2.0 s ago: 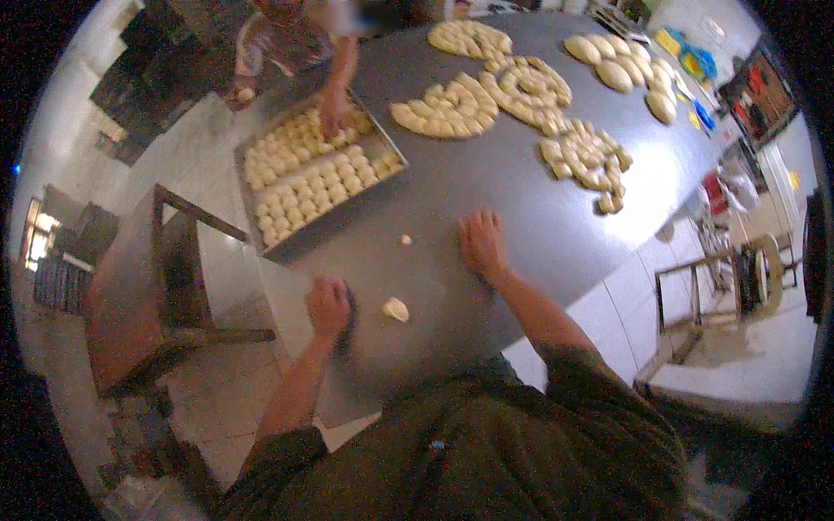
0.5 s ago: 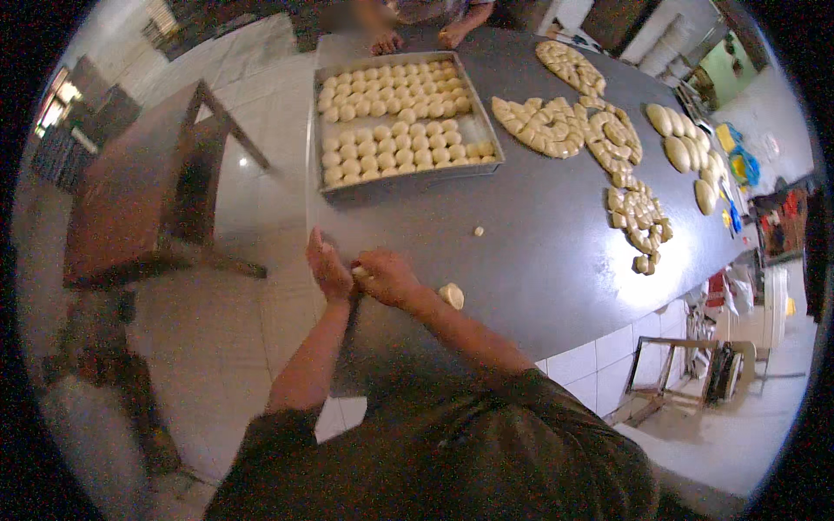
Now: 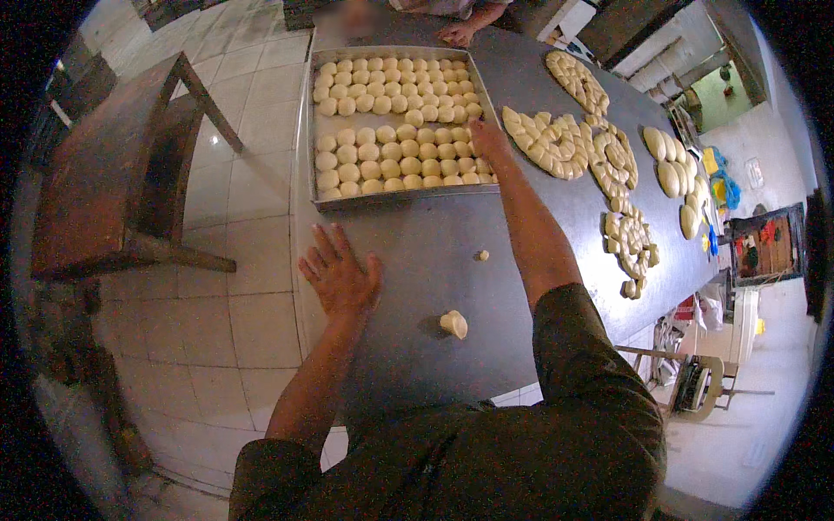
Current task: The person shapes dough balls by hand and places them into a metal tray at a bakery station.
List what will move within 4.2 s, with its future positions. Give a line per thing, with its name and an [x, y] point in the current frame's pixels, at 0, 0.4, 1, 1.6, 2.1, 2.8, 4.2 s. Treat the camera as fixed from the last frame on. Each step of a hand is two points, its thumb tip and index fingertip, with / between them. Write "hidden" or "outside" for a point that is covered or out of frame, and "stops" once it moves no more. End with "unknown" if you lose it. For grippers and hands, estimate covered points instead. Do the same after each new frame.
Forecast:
dough lump: [453, 324] [467, 307] [487, 282] [525, 293] [550, 300] [561, 270] hidden
left hand: [366, 256]/[331, 227] [340, 258]/[317, 228] [409, 264]/[408, 262] [389, 354]/[386, 340] [388, 307]/[386, 296] [406, 269]/[397, 262] [394, 270]/[386, 259]
right hand: [469, 121]/[479, 122] [444, 316]/[442, 302] [510, 296]/[506, 286] [506, 306]/[510, 303] [529, 302]/[535, 292] [541, 272]/[547, 264] [555, 265]/[561, 261]

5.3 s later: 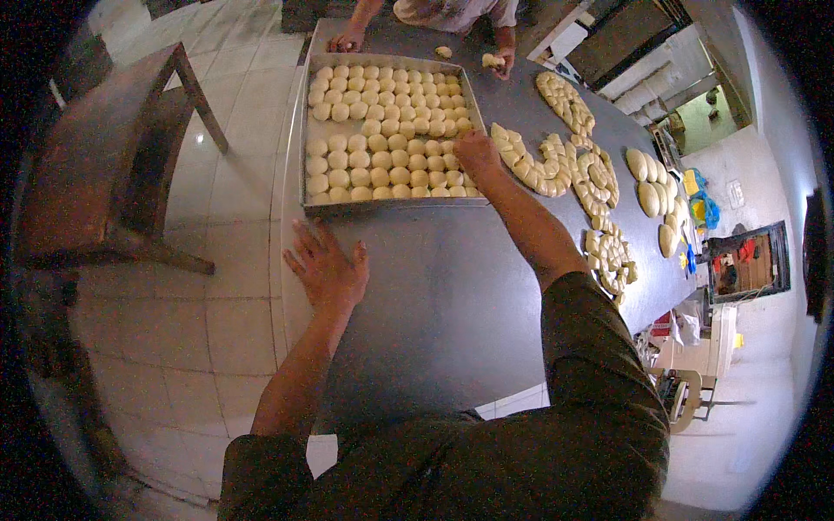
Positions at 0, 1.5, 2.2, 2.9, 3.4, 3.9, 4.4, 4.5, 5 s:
small dough ball: hidden [513, 274] hidden hidden hidden hidden [365, 301] [370, 300] [458, 191]
left hand: [357, 244]/[315, 220] [435, 298]/[417, 280] [395, 328]/[386, 313] [388, 280]/[378, 277] [379, 310]/[372, 307] [382, 278]/[376, 272] [366, 267]/[355, 248] [338, 245]/[319, 228] [373, 237]/[323, 218]
right hand: [469, 153]/[467, 144] [523, 283]/[521, 278] [491, 325]/[498, 317] [525, 303]/[530, 303] [528, 315]/[532, 314] [544, 284]/[546, 284] [550, 297]/[551, 295] [548, 299]/[548, 297] [445, 212]/[446, 192]

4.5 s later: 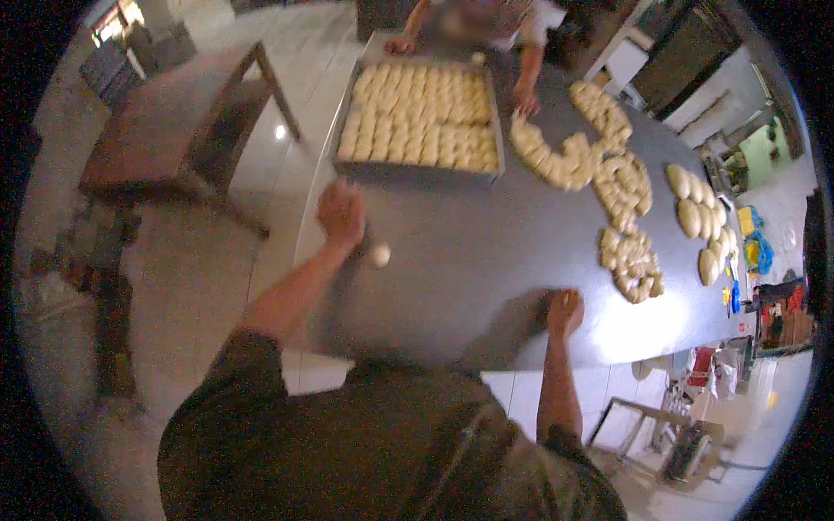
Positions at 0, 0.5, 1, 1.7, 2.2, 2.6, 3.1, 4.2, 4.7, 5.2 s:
small dough ball: [379, 255] [466, 167] [476, 126] hidden hidden hidden hidden hidden hidden hidden
small dough ball: hidden hidden hidden hidden [560, 271] [482, 271] [370, 269] hidden [362, 257] [420, 256]
small dough ball: hidden hidden hidden hidden hidden [506, 339] [531, 280] hidden [548, 284] [428, 268]
left hand: [359, 203]/[345, 187] [385, 196]/[347, 177] [387, 196]/[344, 175] [371, 188]/[336, 166] [402, 234]/[392, 212] [365, 305]/[372, 286] [385, 258]/[383, 250] [388, 237]/[383, 235] [338, 219]/[326, 197] [349, 223]/[330, 197]
right hand: [552, 284]/[554, 283] [448, 181]/[454, 166] [486, 127]/[477, 121] [609, 285]/[626, 278] [554, 294]/[553, 289] [496, 335]/[507, 324] [509, 285]/[518, 282] [535, 259]/[538, 259] [530, 279]/[537, 274] [412, 264]/[422, 252]

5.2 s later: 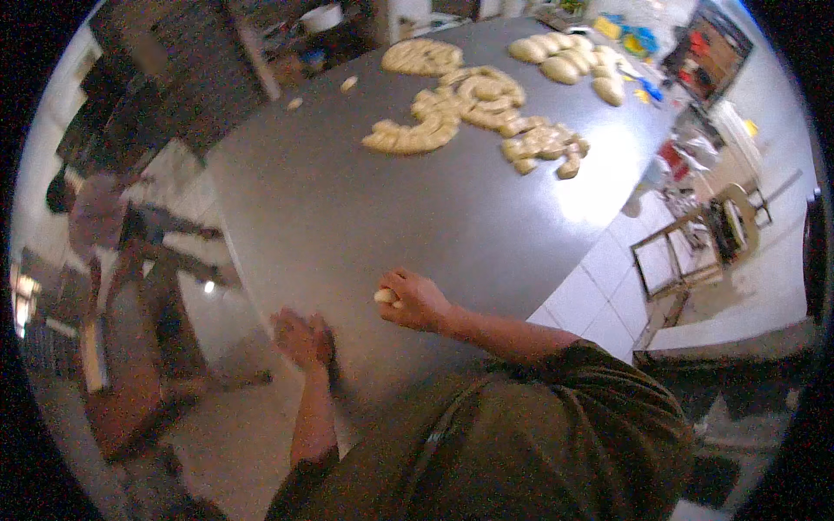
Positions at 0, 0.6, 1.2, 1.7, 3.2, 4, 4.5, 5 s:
small dough ball: [384, 297] [415, 286] stops
small dough ball: [396, 303] [431, 297] stops
small dough ball: hidden [563, 177] [495, 226] hidden hidden hidden hidden [335, 339]
small dough ball: hidden hidden [504, 234] [522, 256] hidden hidden hidden hidden
left hand: [314, 316]/[284, 309] [291, 328]/[265, 321] [318, 309]/[303, 300] [370, 359]/[352, 356] [357, 339]/[350, 336] [332, 313]/[325, 315] [341, 319]/[334, 318] [306, 329]/[281, 327]
right hand: [383, 310]/[383, 293] [558, 178]/[577, 184] [513, 225]/[511, 228] [523, 257]/[532, 256] [503, 239]/[509, 231] [503, 231]/[506, 229] [495, 226]/[498, 224] [508, 223]/[512, 221]

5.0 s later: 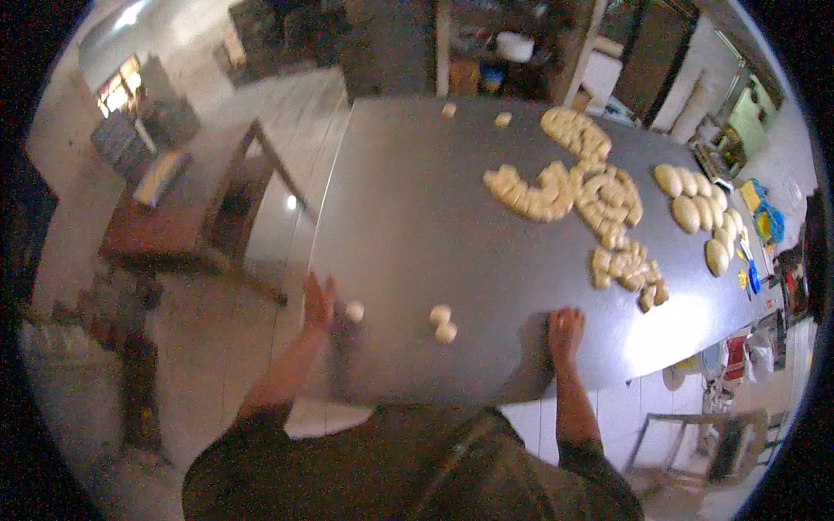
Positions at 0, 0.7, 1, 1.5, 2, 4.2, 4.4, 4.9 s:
small dough ball: [353, 311] [393, 312] [475, 303] [448, 323] stops
small dough ball: hidden hidden [481, 319] [494, 361] hidden [475, 341] stops
left hand: [337, 287]/[319, 273] [334, 290]/[306, 274] [338, 289]/[310, 273] [331, 289]/[306, 271] [335, 289]/[310, 271] [328, 285]/[304, 271] [329, 284]/[305, 270] [320, 290]/[299, 274]
right hand: [553, 316]/[558, 316] [388, 317]/[397, 305] [477, 309]/[492, 303] [508, 353]/[522, 356] [497, 341]/[503, 341] [567, 332]/[581, 327] [597, 340]/[617, 337] [641, 303]/[646, 305]

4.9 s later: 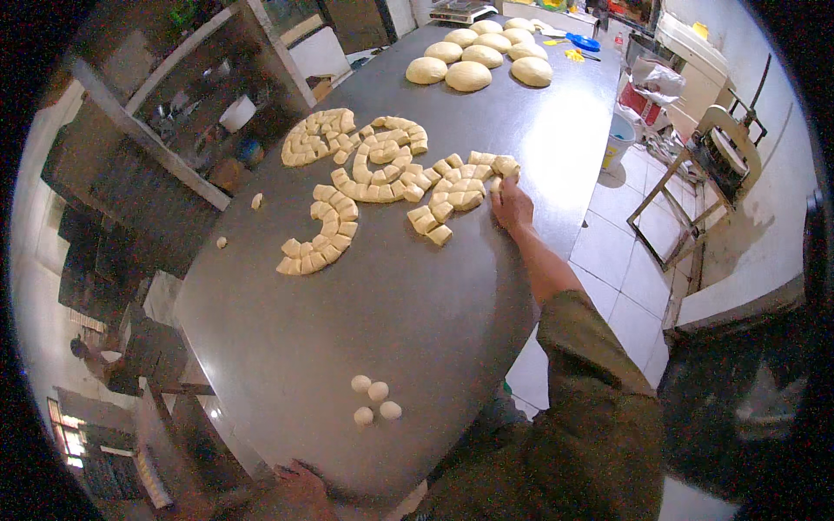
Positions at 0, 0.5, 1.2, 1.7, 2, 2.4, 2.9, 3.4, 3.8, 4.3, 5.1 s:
small dough ball: [496, 186] [385, 319] hidden hidden hidden hidden hidden hidden hidden [340, 449] [267, 355]
small dough ball: hidden [396, 330] hidden hidden hidden hidden hidden hidden hidden hidden [247, 362]
left hand: [291, 461]/[272, 465] [311, 438]/[299, 430] [358, 455]/[340, 449] [345, 465]/[333, 462] [344, 457]/[334, 454] [332, 467]/[328, 468] [322, 441]/[317, 442] [341, 447]/[334, 447] [330, 454]/[325, 455] [283, 445]/[267, 447] [292, 441]/[272, 447]
right hand: [498, 196]/[505, 190] [402, 350]/[396, 334] [423, 357]/[429, 344] [442, 353]/[451, 341] [431, 343]/[438, 334] [426, 348]/[430, 335] [422, 321]/[429, 312] [426, 334]/[431, 327] [429, 328]/[433, 324] [376, 384]/[373, 368] [246, 369]/[252, 362]

